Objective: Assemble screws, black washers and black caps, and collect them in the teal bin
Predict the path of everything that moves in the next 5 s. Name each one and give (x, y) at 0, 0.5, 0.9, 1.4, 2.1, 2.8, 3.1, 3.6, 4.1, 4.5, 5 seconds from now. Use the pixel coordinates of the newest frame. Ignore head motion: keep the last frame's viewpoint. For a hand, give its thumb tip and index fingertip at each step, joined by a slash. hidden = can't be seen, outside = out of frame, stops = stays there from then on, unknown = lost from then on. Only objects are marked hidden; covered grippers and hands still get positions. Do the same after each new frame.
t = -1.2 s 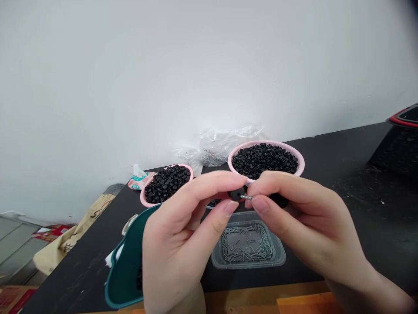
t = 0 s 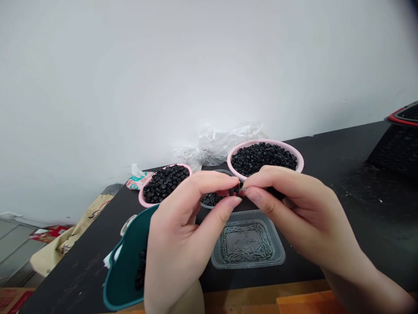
black washer: (234, 189) (234, 189) (221, 179) (228, 186) (229, 186) (234, 184) (237, 183) (244, 181) (244, 184) (248, 188) (254, 192)
silver screw: (242, 189) (241, 188) (229, 178) (235, 187) hidden hidden hidden hidden hidden hidden hidden
black cap: (276, 193) (279, 190) (265, 174) (247, 172) (241, 182) (243, 180) (246, 180) (253, 181) (253, 184) (256, 189) (262, 196)
left hand: (233, 193)/(244, 183) (236, 192)/(243, 182) (226, 181)/(230, 171) (229, 191)/(237, 178) (227, 190)/(236, 178) (232, 188)/(243, 177) (238, 187)/(252, 176) (240, 186)/(252, 173) (236, 190)/(248, 171) (240, 194)/(249, 182) (243, 196)/(271, 185)
right hand: (242, 193)/(242, 206) (242, 190)/(243, 199) (257, 174)/(241, 174) (248, 181)/(237, 165) (243, 187)/(237, 172) (244, 185)/(239, 168) (245, 186)/(237, 164) (258, 178)/(263, 173) (255, 185)/(258, 176) (255, 196)/(260, 185) (253, 197)/(247, 175)

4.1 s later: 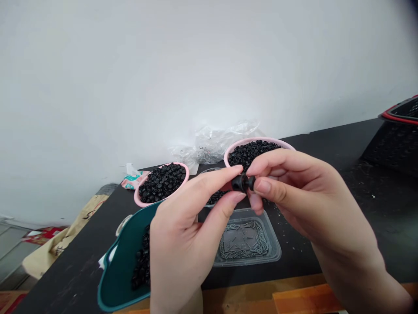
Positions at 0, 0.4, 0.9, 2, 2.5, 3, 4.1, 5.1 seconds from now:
black washer: (238, 183) (241, 187) (248, 191) hidden hidden hidden hidden hidden
black cap: (247, 183) (250, 188) (255, 196) hidden hidden hidden hidden hidden
black washer: hidden hidden hidden hidden hidden hidden (168, 176) (181, 177)
left hand: (230, 190)/(241, 170) (234, 193)/(243, 181) (237, 195)/(264, 184) (224, 195)/(232, 170) unknown
right hand: (248, 184)/(250, 175) (248, 196)/(254, 184) (246, 197)/(240, 174) (220, 188)/(202, 177) (194, 215)/(186, 211) (215, 189)/(216, 184) (226, 247)/(228, 241) (228, 231)/(232, 227)

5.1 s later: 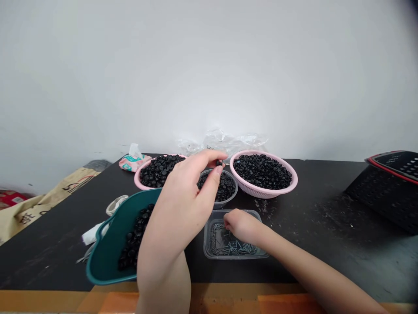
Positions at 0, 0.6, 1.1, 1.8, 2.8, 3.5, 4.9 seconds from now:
black washer: (219, 163) (227, 166) hidden hidden (254, 181) hidden hidden
left hand: (218, 167)/(228, 160) (225, 168)/(233, 162) (243, 183)/(254, 187) (245, 179)/(251, 193) (253, 185)/(266, 159) (252, 184)/(266, 169) (247, 176)/(255, 170)
right hand: (224, 230)/(227, 228) (232, 187)/(231, 187) (253, 174)/(259, 172) (259, 179)/(261, 176) (265, 182)/(262, 185) (263, 181)/(255, 187) (253, 166)/(252, 165)

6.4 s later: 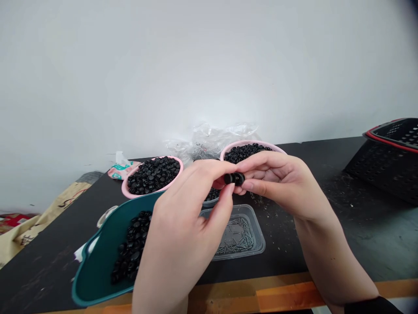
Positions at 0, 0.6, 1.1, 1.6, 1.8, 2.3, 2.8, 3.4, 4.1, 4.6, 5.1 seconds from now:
black washer: (228, 179) (231, 179) (247, 168) (248, 181) (247, 185) (243, 183) (246, 185) (247, 187) (250, 185) hidden hidden
black cap: (238, 179) (239, 178) (251, 168) (254, 180) (255, 183) (254, 182) (256, 184) (256, 187) (255, 185) (188, 208) hidden
left hand: (223, 184)/(241, 172) (230, 183)/(247, 173) (240, 179)/(249, 158) (239, 186)/(259, 170) (243, 190)/(264, 176) (232, 191)/(247, 172) (241, 190)/(261, 175) (242, 189)/(267, 177) (235, 186)/(264, 173) (182, 182)/(187, 142) unknown
right hand: (240, 186)/(237, 169) (238, 186)/(240, 169) (251, 165)/(248, 150) (252, 177)/(259, 171) (255, 183)/(260, 170) (255, 188)/(260, 170) (255, 197)/(261, 175) (255, 198)/(272, 183) (245, 194)/(236, 200) (181, 218)/(175, 215) (206, 189)/(208, 183)

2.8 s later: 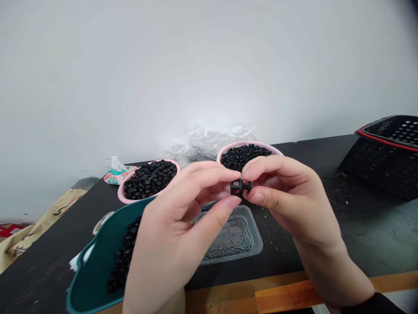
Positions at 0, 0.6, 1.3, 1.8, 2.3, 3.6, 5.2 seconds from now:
black cap: (244, 187) (245, 190) (245, 187) (183, 212) hidden hidden hidden
left hand: (232, 192)/(248, 177) (233, 192)/(254, 180) (226, 189)/(253, 176) (171, 188)/(173, 149) unknown
right hand: (244, 199)/(247, 178) (243, 201)/(258, 186) (235, 197)/(226, 203) (175, 222)/(169, 219) (203, 191)/(205, 185) (198, 178)/(200, 181) (221, 234)/(224, 227)

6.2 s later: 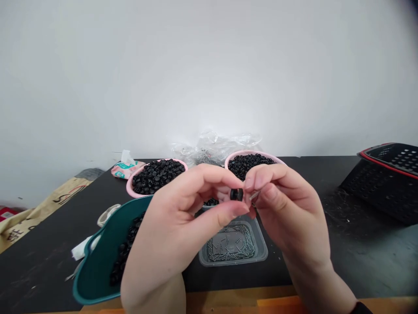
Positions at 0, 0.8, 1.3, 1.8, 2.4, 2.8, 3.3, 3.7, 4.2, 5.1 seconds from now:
black washer: (236, 194) (252, 187) (250, 187) (243, 162) (249, 168) (250, 168) (252, 177) (249, 178) (255, 178) (268, 179)
silver screw: (253, 197) (262, 184) (257, 185) (249, 161) (254, 169) (257, 170) hidden hidden hidden hidden
black cap: hidden hidden hidden hidden hidden (265, 166) (262, 175) (259, 175) (258, 177) (277, 180)
left hand: (247, 199)/(251, 188) (261, 193)/(256, 189) (258, 192)/(254, 188) (250, 163)/(248, 161) (256, 170)/(257, 164) (248, 177)/(255, 163) (252, 188)/(261, 175) (252, 186)/(259, 176) (256, 182)/(269, 174) (266, 187)/(280, 174)
right hand: (258, 184)/(255, 189) (268, 182)/(265, 181) (260, 184)/(258, 186) (251, 162)/(247, 162) (246, 162)/(242, 159) (266, 170)/(265, 158) (265, 178)/(261, 168) (262, 177)/(257, 169) (258, 176)/(252, 164) (285, 178)/(288, 177)

